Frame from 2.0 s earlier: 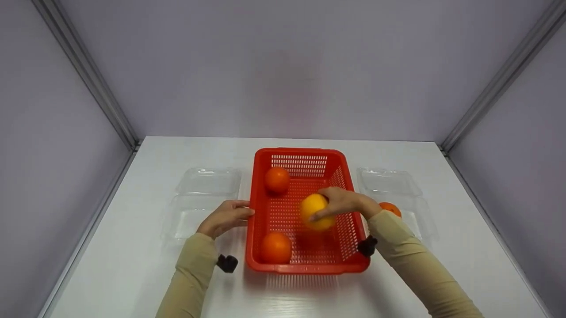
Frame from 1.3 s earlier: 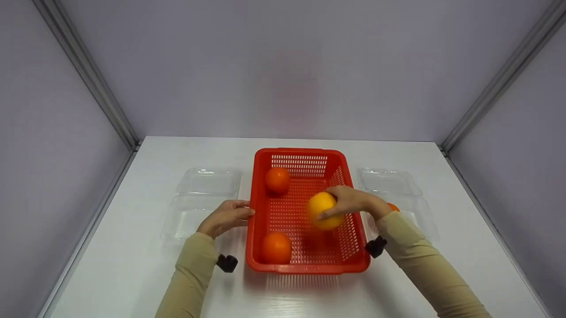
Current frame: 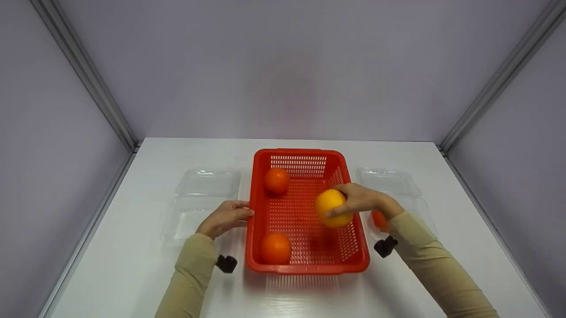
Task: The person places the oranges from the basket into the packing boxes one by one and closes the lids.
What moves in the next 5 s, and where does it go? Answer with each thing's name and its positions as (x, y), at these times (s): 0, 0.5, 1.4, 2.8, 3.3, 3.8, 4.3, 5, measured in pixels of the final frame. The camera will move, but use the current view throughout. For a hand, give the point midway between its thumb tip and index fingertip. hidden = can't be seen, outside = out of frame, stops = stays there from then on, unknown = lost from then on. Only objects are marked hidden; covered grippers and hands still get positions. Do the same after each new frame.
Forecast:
large yellow orange: (334, 208) (338, 209) (345, 207) (357, 205) (362, 206) (366, 206) (370, 208) (377, 209)
right hand: (326, 206) (331, 206) (338, 205) (351, 203) (356, 204) (360, 204) (365, 205) (372, 206)

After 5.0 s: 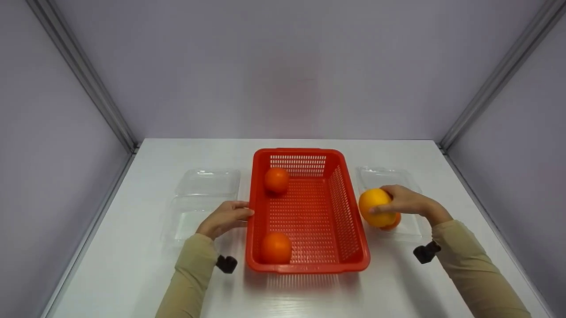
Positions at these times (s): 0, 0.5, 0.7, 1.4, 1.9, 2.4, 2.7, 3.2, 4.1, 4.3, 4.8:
large yellow orange: (377, 208) (380, 209) (382, 209) (388, 210) (391, 210) (395, 211) (398, 210) (403, 210) (409, 211) (411, 211) (423, 211)
right hand: (372, 205) (375, 205) (377, 206) (382, 206) (386, 207) (390, 207) (393, 207) (397, 206) (404, 207) (406, 207) (417, 207)

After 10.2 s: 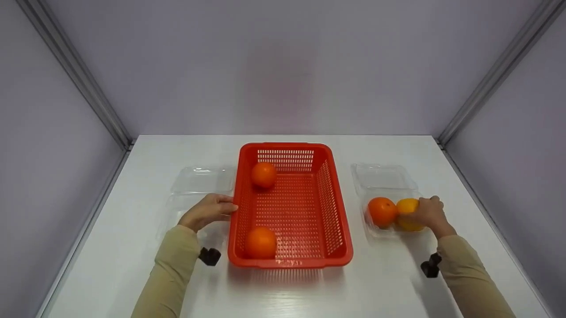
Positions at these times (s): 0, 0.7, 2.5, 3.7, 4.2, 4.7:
left hand: (240, 204) (240, 204) (239, 204) (236, 202) (257, 199) (307, 216)
right hand: (409, 210) (417, 194) (418, 185) stops

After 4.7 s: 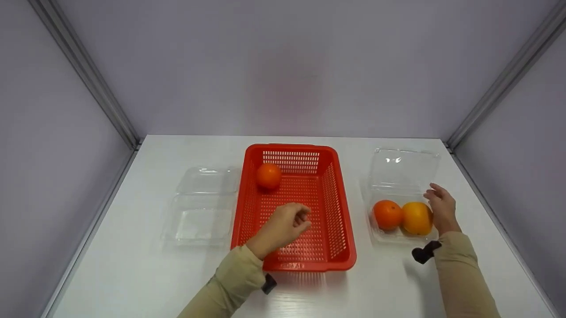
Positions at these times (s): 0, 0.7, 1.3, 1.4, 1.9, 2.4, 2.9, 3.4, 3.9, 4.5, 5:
clear plastic clamshell box: (402, 200) (403, 202) (405, 206) (407, 207) (406, 208) (406, 210) (407, 213) (408, 215) (406, 215) stops
left hand: (312, 218) (354, 201) (375, 187) (378, 186) (386, 184) (388, 186) (389, 193) (390, 202) (390, 211) (389, 225) (385, 232)
right hand: (427, 186) (437, 184) (440, 186) (440, 186) (438, 186) (439, 185) (443, 187) (435, 196) (437, 203) (433, 213) (432, 216)

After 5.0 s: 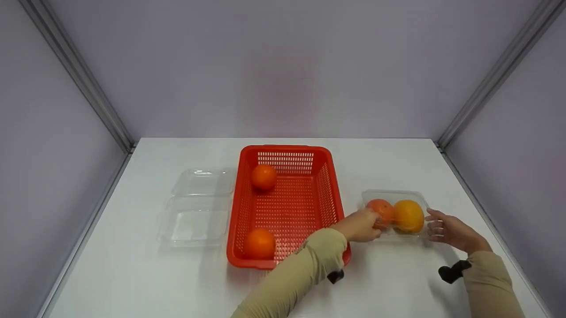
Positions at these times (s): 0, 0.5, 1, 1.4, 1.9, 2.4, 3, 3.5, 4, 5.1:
clear plastic clamshell box: (396, 216) (394, 214) (389, 204) stops
left hand: (379, 230) (377, 232) (378, 225) (378, 223) (374, 224) (378, 214) (377, 211) (362, 210) (326, 202) (274, 194)
right hand: (424, 214) (423, 214) (416, 206) (415, 204) (421, 218) (418, 218) (419, 215) (423, 214) (425, 213) (390, 207)

